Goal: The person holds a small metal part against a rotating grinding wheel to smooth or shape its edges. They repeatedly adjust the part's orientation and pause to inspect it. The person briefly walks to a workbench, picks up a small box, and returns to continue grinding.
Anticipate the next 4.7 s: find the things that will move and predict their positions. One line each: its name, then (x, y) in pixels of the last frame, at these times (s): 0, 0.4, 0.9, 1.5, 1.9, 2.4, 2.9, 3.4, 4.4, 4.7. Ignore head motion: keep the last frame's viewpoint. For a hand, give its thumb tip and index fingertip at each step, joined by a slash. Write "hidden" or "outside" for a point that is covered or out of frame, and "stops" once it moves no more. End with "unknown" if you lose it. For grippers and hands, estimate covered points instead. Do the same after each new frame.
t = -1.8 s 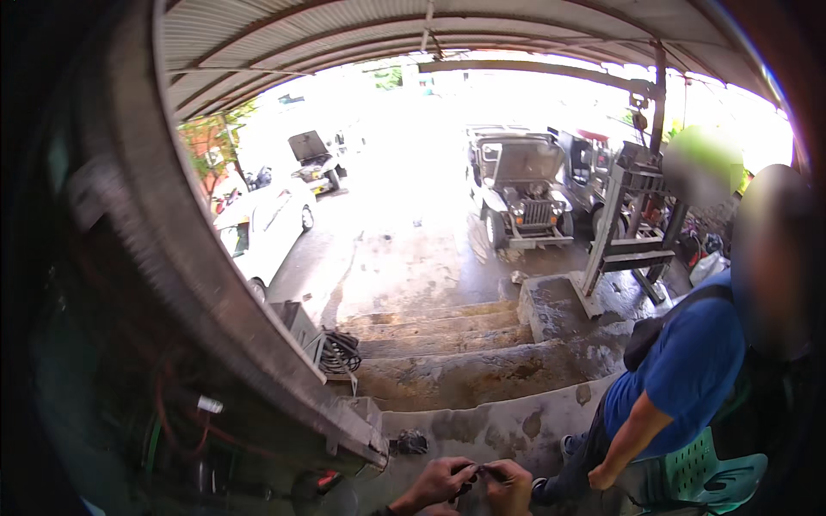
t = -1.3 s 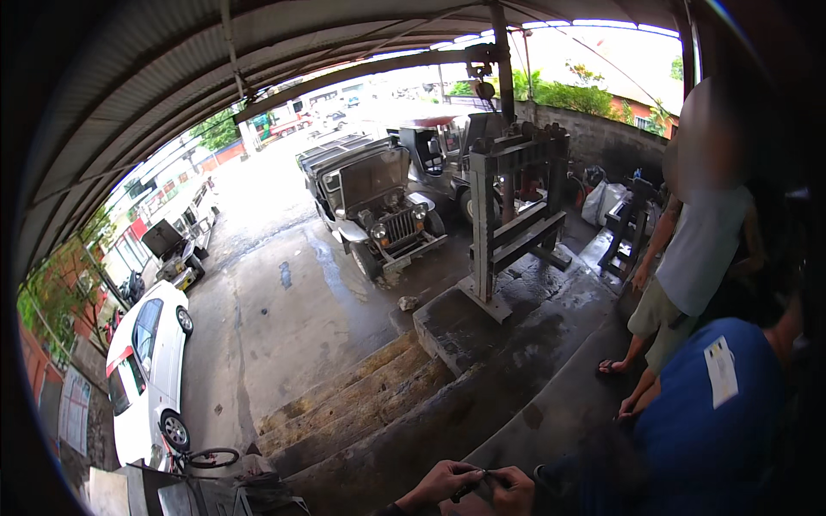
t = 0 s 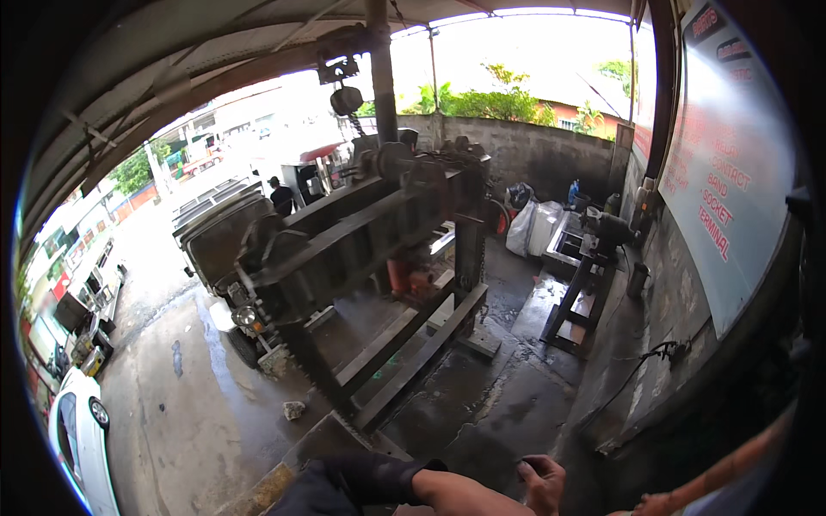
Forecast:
small dark metal block (carbon brush): hidden hidden (620, 322) (630, 241) (626, 233) (620, 251) (627, 254) (632, 251) stops
black plastic brush holder assembly: hidden hidden (627, 229) (598, 260) (599, 270) (597, 265) (622, 254) (632, 253) stops
left hand: outside (615, 272)/(620, 276) (628, 228)/(629, 233) (603, 251)/(603, 257) (599, 254)/(598, 264) (595, 253)/(597, 260) (625, 252)/(622, 257) (631, 249)/(631, 254) stops
right hand: (520, 469)/(519, 464) (573, 366)/(573, 366) (622, 322)/(621, 322) (632, 242)/(632, 242) (627, 232)/(628, 233) (624, 250)/(624, 253) (629, 252)/(630, 254) (635, 249)/(634, 252) stops

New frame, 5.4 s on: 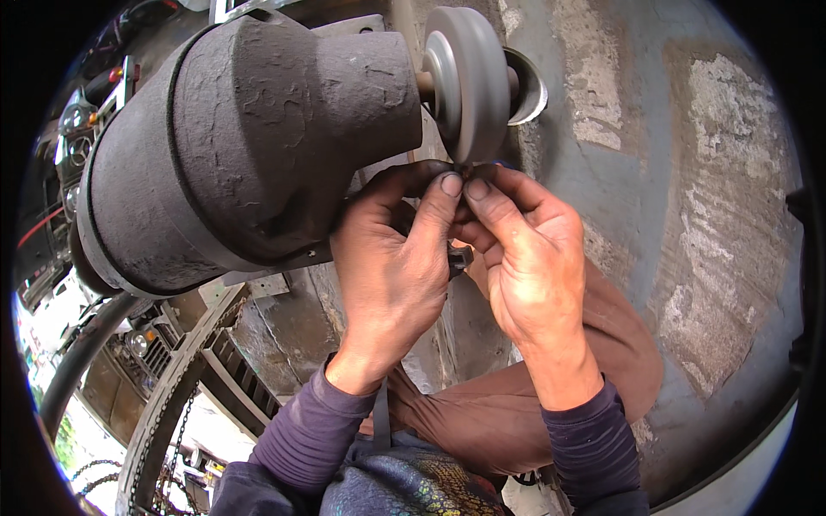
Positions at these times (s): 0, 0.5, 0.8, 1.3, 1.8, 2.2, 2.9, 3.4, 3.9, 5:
small dark metal block (carbon brush): (465, 172) (467, 171) (466, 170) (463, 168) (454, 169) (447, 168) (460, 168) (464, 167) (465, 166) (436, 183)
black plastic brush holder assembly: (458, 258) (461, 257) (461, 255) (459, 254) (455, 257) (452, 259) (456, 256) (459, 253) (459, 253) (441, 269)
left hand: (451, 175)/(453, 175) (452, 175)/(454, 175) (455, 175)/(460, 177) (450, 173)/(457, 176) (445, 172)/(452, 175) (441, 175)/(447, 177) (449, 174)/(452, 174) (450, 175)/(453, 173) (449, 173)/(455, 173) (426, 196)/(428, 189)
right hand: (478, 186)/(463, 170) (484, 178)/(463, 173) (485, 177)/(465, 173) (479, 175)/(459, 170) (470, 174)/(451, 170) (460, 182)/(445, 168) (473, 176)/(456, 171) (475, 183)/(460, 165) (480, 178)/(460, 170) (445, 197)/(434, 193)

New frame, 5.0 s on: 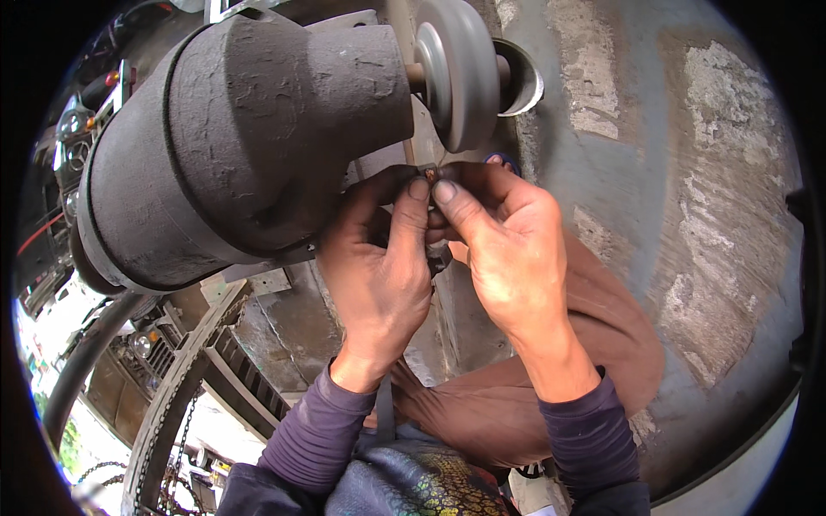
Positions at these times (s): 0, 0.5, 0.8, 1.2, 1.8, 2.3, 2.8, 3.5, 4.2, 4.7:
small dark metal block (carbon brush): (431, 174) (437, 198) (447, 245) (427, 258) (431, 252) (446, 206) (457, 188) (456, 162) stops
black plastic brush holder assembly: (438, 259) (417, 284) (408, 255) (413, 279) (391, 314) (423, 283) (431, 262) (447, 239) (451, 232) (452, 232)
left hand: (421, 186)/(423, 180) (412, 206)/(418, 201) (391, 208)/(407, 199) (404, 239)/(419, 221) (407, 249)/(428, 246) (445, 222)/(453, 209) (450, 192)/(457, 188) (446, 172)/(456, 169) (448, 163)/(456, 165) (451, 164)/(454, 161)
right hand: (440, 187)/(429, 183) (443, 206)/(439, 200) (463, 243)/(457, 231) (443, 262)/(436, 252) (449, 260)/(443, 250) (465, 238)/(464, 228) (470, 195)/(464, 181) (470, 173)/(465, 164) (473, 166)/(464, 157) (474, 165)/(464, 154)

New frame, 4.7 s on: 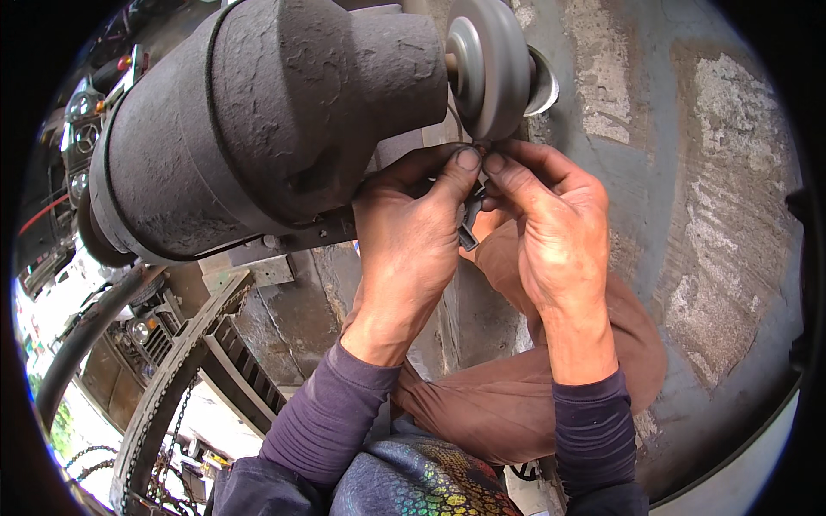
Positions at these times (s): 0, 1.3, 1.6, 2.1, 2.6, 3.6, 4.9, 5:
small dark metal block (carbon brush): (481, 148) (464, 146) (463, 146) (469, 147) (481, 147) (462, 146) (479, 210) (478, 202)
black plastic brush holder assembly: (470, 221) (464, 222) (466, 223) (469, 221) (474, 218) (467, 222) (450, 260) (453, 259)
left hand: (473, 154)/(475, 153) (460, 162)/(463, 142) (456, 162)/(463, 144) (458, 159)/(467, 148) (474, 154)/(478, 143) (452, 160)/(466, 148) (467, 213)/(466, 199) (467, 208)/(474, 208)
right hand: (495, 156)/(485, 146) (483, 153)/(474, 144) (484, 154)/(474, 145) (485, 155)/(478, 146) (493, 156)/(488, 141) (479, 160)/(475, 144) (506, 202)/(505, 195) (505, 202)/(501, 193)

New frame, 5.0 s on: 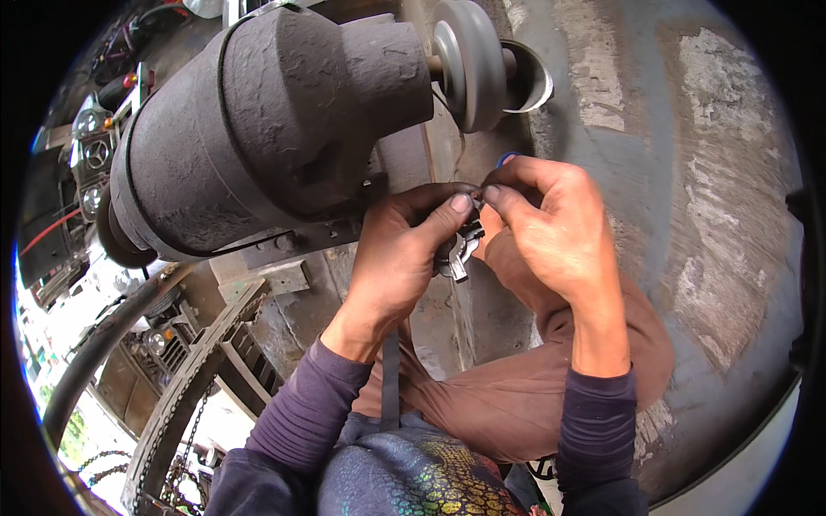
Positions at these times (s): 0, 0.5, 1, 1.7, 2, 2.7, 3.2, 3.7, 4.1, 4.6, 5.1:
small dark metal block (carbon brush): (478, 195) (470, 174) (475, 169) (480, 164) (475, 161) (473, 143) (475, 144) (475, 143) (475, 142) (466, 140) (463, 141)
black plastic brush holder assembly: (457, 252) (461, 241) (467, 236) (468, 223) (476, 224) (473, 210) (475, 207) (476, 207) (476, 207) (471, 207) (469, 206)
left hand: (467, 201)/(475, 202) (459, 175)/(475, 181) (471, 175)/(480, 176) (465, 160)/(475, 163) (466, 161)/(472, 166) (461, 147)/(467, 150) (462, 145)/(470, 149) (463, 145)/(470, 147) (462, 144)/(470, 148) (456, 144)/(463, 151) (456, 148)/(462, 154)
right hand: (503, 193)/(499, 186) (481, 191)/(484, 176) (486, 184)/(490, 174) (482, 177)/(482, 173) (482, 167)/(482, 169) (484, 150)/(474, 145) (486, 153)/(478, 147) (486, 150)/(478, 145) (485, 150)/(477, 143) (477, 151)/(472, 148) (475, 157)/(472, 157)

